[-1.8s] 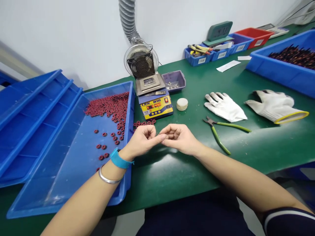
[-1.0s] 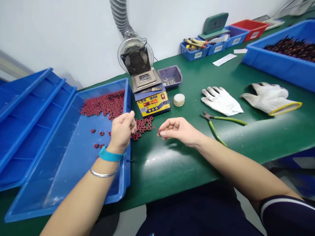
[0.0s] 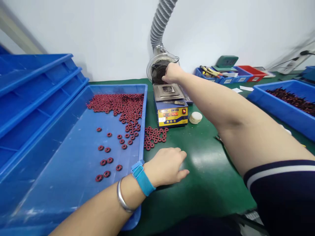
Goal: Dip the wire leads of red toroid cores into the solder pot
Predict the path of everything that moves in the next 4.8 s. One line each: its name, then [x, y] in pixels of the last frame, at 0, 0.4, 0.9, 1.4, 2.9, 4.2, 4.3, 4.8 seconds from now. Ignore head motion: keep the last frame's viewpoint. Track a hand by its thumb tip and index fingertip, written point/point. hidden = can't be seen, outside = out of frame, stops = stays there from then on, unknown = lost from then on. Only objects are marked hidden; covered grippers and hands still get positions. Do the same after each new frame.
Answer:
red toroid core: hidden hidden hidden [185, 118] hidden [89, 185] hidden hidden
small bunch of red toroid cores: [107, 164] [107, 164] [107, 164] [107, 164] [107, 164] [107, 164] [109, 169] [120, 138]
left hand: [187, 172]/[181, 163] [187, 173]/[181, 163] [186, 170]/[181, 158] [190, 148]/[184, 143] [186, 156]/[182, 147] [98, 191]/[92, 180] [110, 189]/[100, 171] [132, 141]/[118, 136]
right hand: [163, 79]/[165, 74] [162, 83]/[164, 77] [162, 77]/[166, 80] [182, 115]/[184, 115] [166, 77]/[168, 80] [180, 154]/[178, 154] [180, 153]/[179, 153] [180, 151]/[179, 151]

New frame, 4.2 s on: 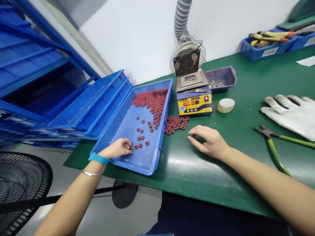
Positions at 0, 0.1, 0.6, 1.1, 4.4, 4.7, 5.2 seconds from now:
small bunch of red toroid cores: [140, 140] [140, 141] [148, 123] [146, 112] hidden hidden hidden
left hand: [135, 153]/[132, 146] [141, 153]/[137, 143] [157, 126]/[148, 122] [151, 111]/[141, 107] [148, 87]/[143, 87] [201, 115]/[193, 104] [194, 135]/[188, 121]
right hand: [190, 137]/[189, 137] [191, 137]/[190, 137] [191, 135]/[192, 136] [190, 137]/[191, 137] [193, 133]/[193, 131] [182, 132]/[186, 127] [187, 131]/[193, 128]

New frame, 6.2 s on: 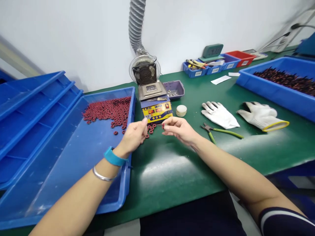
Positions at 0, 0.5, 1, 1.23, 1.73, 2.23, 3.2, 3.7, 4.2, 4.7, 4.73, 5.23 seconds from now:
red toroid core: [163, 125] [153, 78] hidden hidden hidden [155, 114] [115, 129] [99, 135] stops
red toroid core: hidden hidden hidden hidden hidden hidden [154, 126] [161, 140] [164, 141] [165, 116] [165, 113] [140, 121]
left hand: [149, 119]/[142, 135] [160, 156]/[160, 153] [162, 156]/[162, 153] [162, 156]/[162, 153] [162, 156]/[161, 153] [155, 123]/[152, 123] unknown
right hand: [163, 128]/[164, 124] [152, 77]/[153, 78] [146, 83]/[148, 82] [147, 85]/[148, 84] [146, 79]/[147, 79] [148, 114]/[153, 109] [153, 128]/[155, 126] [160, 143]/[162, 141] [164, 146]/[165, 144] [163, 121]/[166, 116] [162, 117]/[165, 112] [143, 129]/[147, 120]

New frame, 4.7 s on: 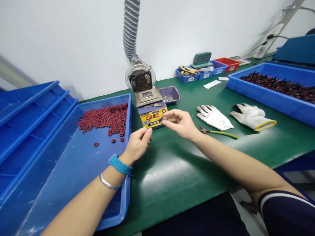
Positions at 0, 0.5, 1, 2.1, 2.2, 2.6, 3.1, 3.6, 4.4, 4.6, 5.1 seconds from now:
red toroid core: [163, 119] [145, 127] [152, 129] hidden hidden hidden [146, 96] [153, 131] [92, 156] stops
red toroid core: hidden hidden hidden hidden hidden hidden hidden hidden [150, 135] [150, 136] [154, 140]
left hand: [152, 128]/[150, 138] [143, 126]/[144, 134] [144, 129]/[145, 135] [154, 131]/[150, 133] [154, 131]/[150, 133] [154, 132]/[151, 133] [155, 129]/[150, 131] [158, 132]/[153, 133] [103, 142]/[92, 141] [139, 141]/[134, 132] [156, 137]/[151, 137]
right hand: [160, 123]/[163, 117] [143, 136]/[146, 126] [149, 136]/[150, 128] [147, 88]/[148, 82] unknown

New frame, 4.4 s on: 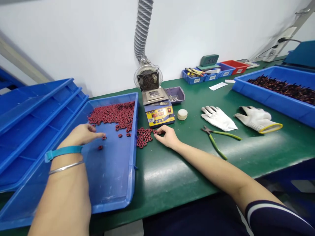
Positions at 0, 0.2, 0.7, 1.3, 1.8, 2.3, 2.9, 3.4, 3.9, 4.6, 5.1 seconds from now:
red toroid core: [155, 132] [155, 132] [159, 135] [159, 133] [159, 131] [159, 130] [158, 131] [161, 96] hidden hidden [151, 86]
left hand: [111, 135]/[102, 133] [146, 135]/[141, 127] [162, 133]/[156, 132] [159, 132]/[151, 130] [155, 128]/[150, 130] [149, 122]/[144, 123] [155, 129]/[151, 129] [156, 134]/[155, 133] [157, 136]/[156, 136] stops
right hand: [155, 135]/[156, 134] [154, 136]/[155, 132] [156, 139]/[154, 135] [155, 136]/[158, 133] [156, 135]/[160, 133] [156, 133]/[161, 131] [155, 134]/[160, 131] [159, 97]/[161, 97] [153, 86]/[155, 82] [152, 89]/[153, 84] [146, 84]/[154, 87]

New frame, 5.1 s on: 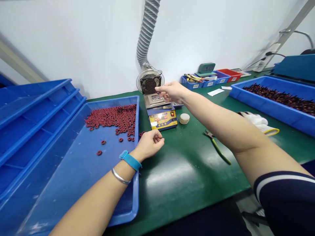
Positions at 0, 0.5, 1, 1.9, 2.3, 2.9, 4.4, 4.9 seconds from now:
red toroid core: [157, 90] [162, 95] [161, 103] [159, 128] [109, 150] hidden [124, 157] [124, 157]
red toroid core: [163, 141] [163, 141] [163, 141] [163, 141] [162, 141] [169, 136] stops
left hand: [164, 141]/[162, 141] [166, 143]/[163, 143] [165, 144]/[163, 144] [161, 128]/[155, 131] [118, 151]/[111, 155] [171, 138]/[168, 135] stops
right hand: [152, 88]/[159, 91] [157, 94]/[162, 95] unknown

